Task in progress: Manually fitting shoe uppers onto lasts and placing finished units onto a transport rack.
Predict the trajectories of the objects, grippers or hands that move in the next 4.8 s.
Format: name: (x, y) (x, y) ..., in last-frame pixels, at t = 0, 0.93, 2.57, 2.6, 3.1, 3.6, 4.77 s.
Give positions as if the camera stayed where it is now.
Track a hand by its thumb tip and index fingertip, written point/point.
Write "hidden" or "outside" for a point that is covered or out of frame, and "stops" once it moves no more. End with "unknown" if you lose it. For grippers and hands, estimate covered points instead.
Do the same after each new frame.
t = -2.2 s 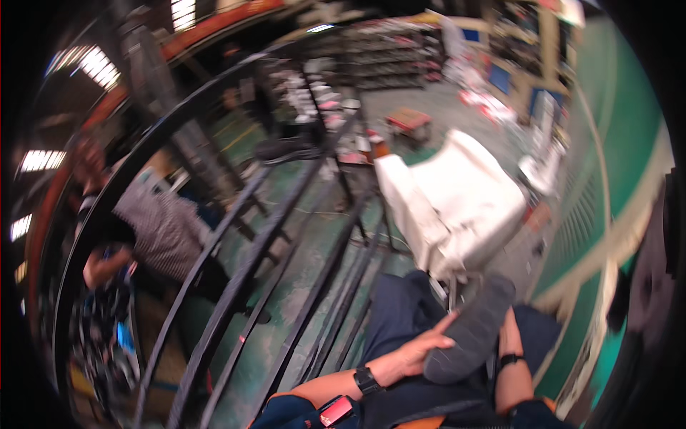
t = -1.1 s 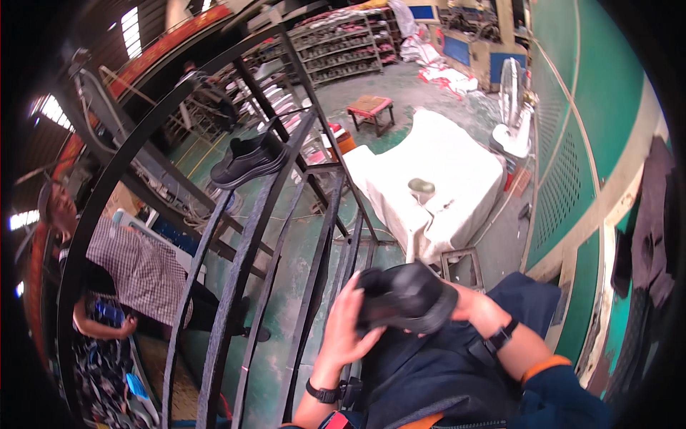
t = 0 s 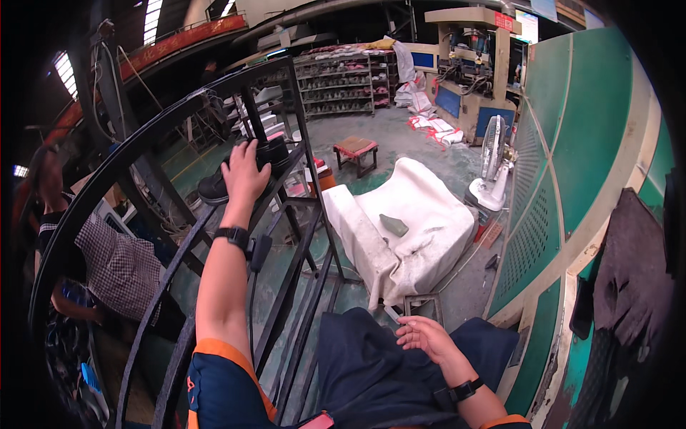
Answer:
black slip-on shoe: hidden hidden (625, 334) (605, 334) (423, 378) (430, 367) (437, 365)
left hand: (267, 166)/(253, 140) (269, 178)/(249, 156) (467, 343)/(488, 317) (468, 341)/(490, 316) (410, 366)/(410, 357) (421, 358)/(414, 353) (440, 335)/(440, 334)
right hand: (412, 323)/(400, 321) (395, 321)/(386, 322) unknown

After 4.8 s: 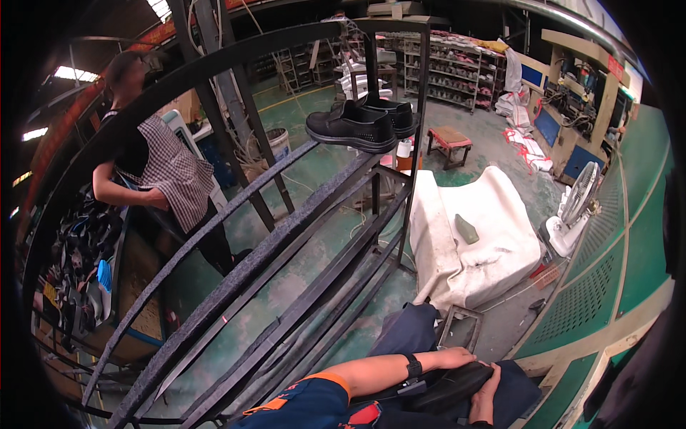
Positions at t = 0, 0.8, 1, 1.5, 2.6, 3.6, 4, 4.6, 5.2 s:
black slip-on shoe: (456, 386) (435, 385) (439, 387) (439, 381) (434, 383) (452, 375) (454, 379) (459, 382) (404, 339)
left hand: (474, 359)/(472, 357) (465, 344)/(460, 351) (464, 343)/(465, 358) (455, 328)/(460, 346) (455, 336)/(462, 344) (441, 379)/(448, 389) (437, 385)/(445, 395) (444, 394)/(449, 369) (378, 359)/(396, 326)
right hand: (494, 362)/(479, 362) (483, 355)/(472, 356) (477, 349)/(466, 352) (467, 346)/(457, 344) (463, 350)/(453, 350) (492, 331)/(477, 335) (492, 335)/(478, 338) (498, 336)/(485, 333) (454, 348)/(429, 353)

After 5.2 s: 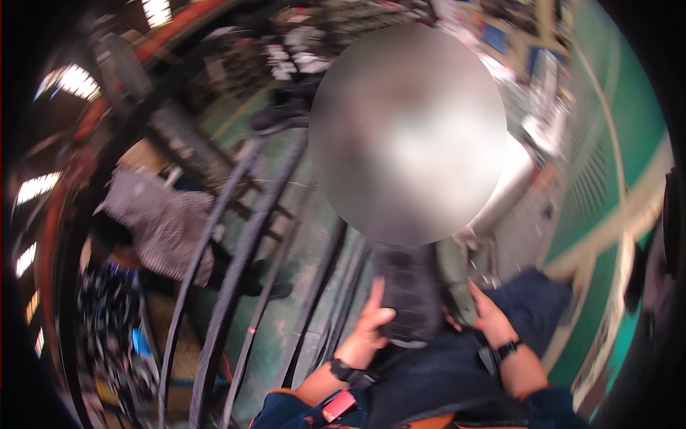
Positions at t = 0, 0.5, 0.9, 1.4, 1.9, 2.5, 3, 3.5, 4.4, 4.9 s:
black slip-on shoe: (407, 287) (363, 287) (417, 271) (341, 222) (268, 146) hidden hidden hidden (263, 145) (263, 145)
black slip-on shoe: hidden hidden hidden hidden hidden hidden hidden hidden (474, 332) (483, 318)
green plastic shoe last: (456, 279) (454, 149) (443, 163) stops
green plastic shoe last: hidden hidden hidden hidden hidden hidden hidden (619, 384) (462, 309) hidden
left hand: (386, 315)/(398, 279) (356, 333)/(358, 294) (416, 316)/(412, 276) (408, 274)/(404, 272) (298, 147)/(249, 131) (279, 150)/(248, 128) unknown
right hand: (469, 280)/(447, 294) (470, 199)/(457, 199) (447, 264)/(417, 270) (434, 249)/(395, 245) (438, 271)/(423, 273) (495, 220)/(486, 221) unknown

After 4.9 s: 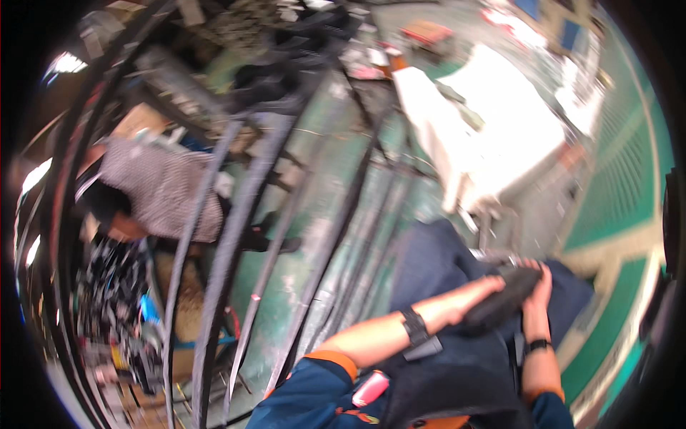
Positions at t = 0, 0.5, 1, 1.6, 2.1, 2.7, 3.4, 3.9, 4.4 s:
black slip-on shoe: (502, 300) (487, 297) (501, 290) (499, 292) (502, 295) (499, 302) (396, 253) (435, 258) (217, 185)
green plastic shoe last: hidden hidden hidden hidden hidden hidden (529, 110) (491, 120) (491, 120)
left hand: (502, 282)/(509, 294) (506, 239)/(494, 234) (517, 231)/(524, 239) (516, 240)/(523, 252) (498, 297)/(510, 304) (493, 315)/(488, 295) (387, 308)/(398, 262) (451, 314)/(444, 280) (268, 200)/(243, 215)
right hand: (542, 263)/(530, 259) (522, 247)/(510, 254) (519, 252)/(508, 253) (523, 254)/(511, 254) (540, 228)/(522, 232) (527, 249)/(523, 237) (552, 151)/(528, 141) (459, 261)/(442, 229) (424, 266)/(411, 244)

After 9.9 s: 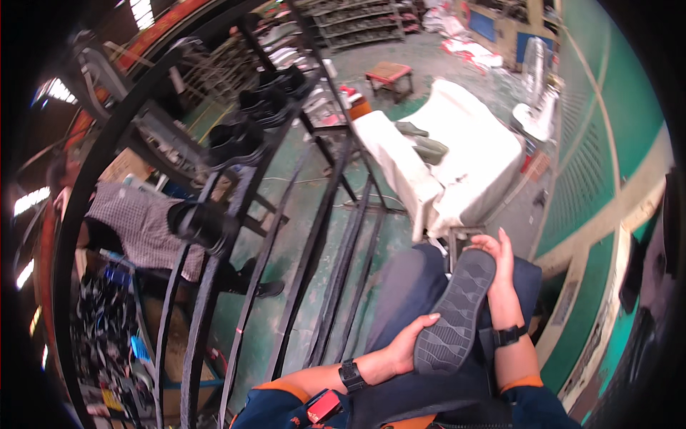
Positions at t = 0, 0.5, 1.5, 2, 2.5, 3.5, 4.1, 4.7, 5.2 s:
black slip-on shoe: (456, 312) (435, 244) (371, 204) (213, 169) (214, 167) (216, 194) stops
left hand: (435, 315)/(456, 321) (406, 305)/(422, 252) (414, 289)/(397, 285) (234, 194)/(215, 198) (236, 188)/(216, 201) (220, 200)/(192, 183) (386, 258)/(386, 249) (457, 296)/(458, 288) (507, 320)/(535, 270)
right hand: (500, 230)/(475, 241) (498, 272)/(472, 279) (423, 247)/(402, 216) (434, 246)/(417, 244) (452, 241)/(438, 240) (440, 224)/(427, 224) (630, 276)/(623, 266) unknown

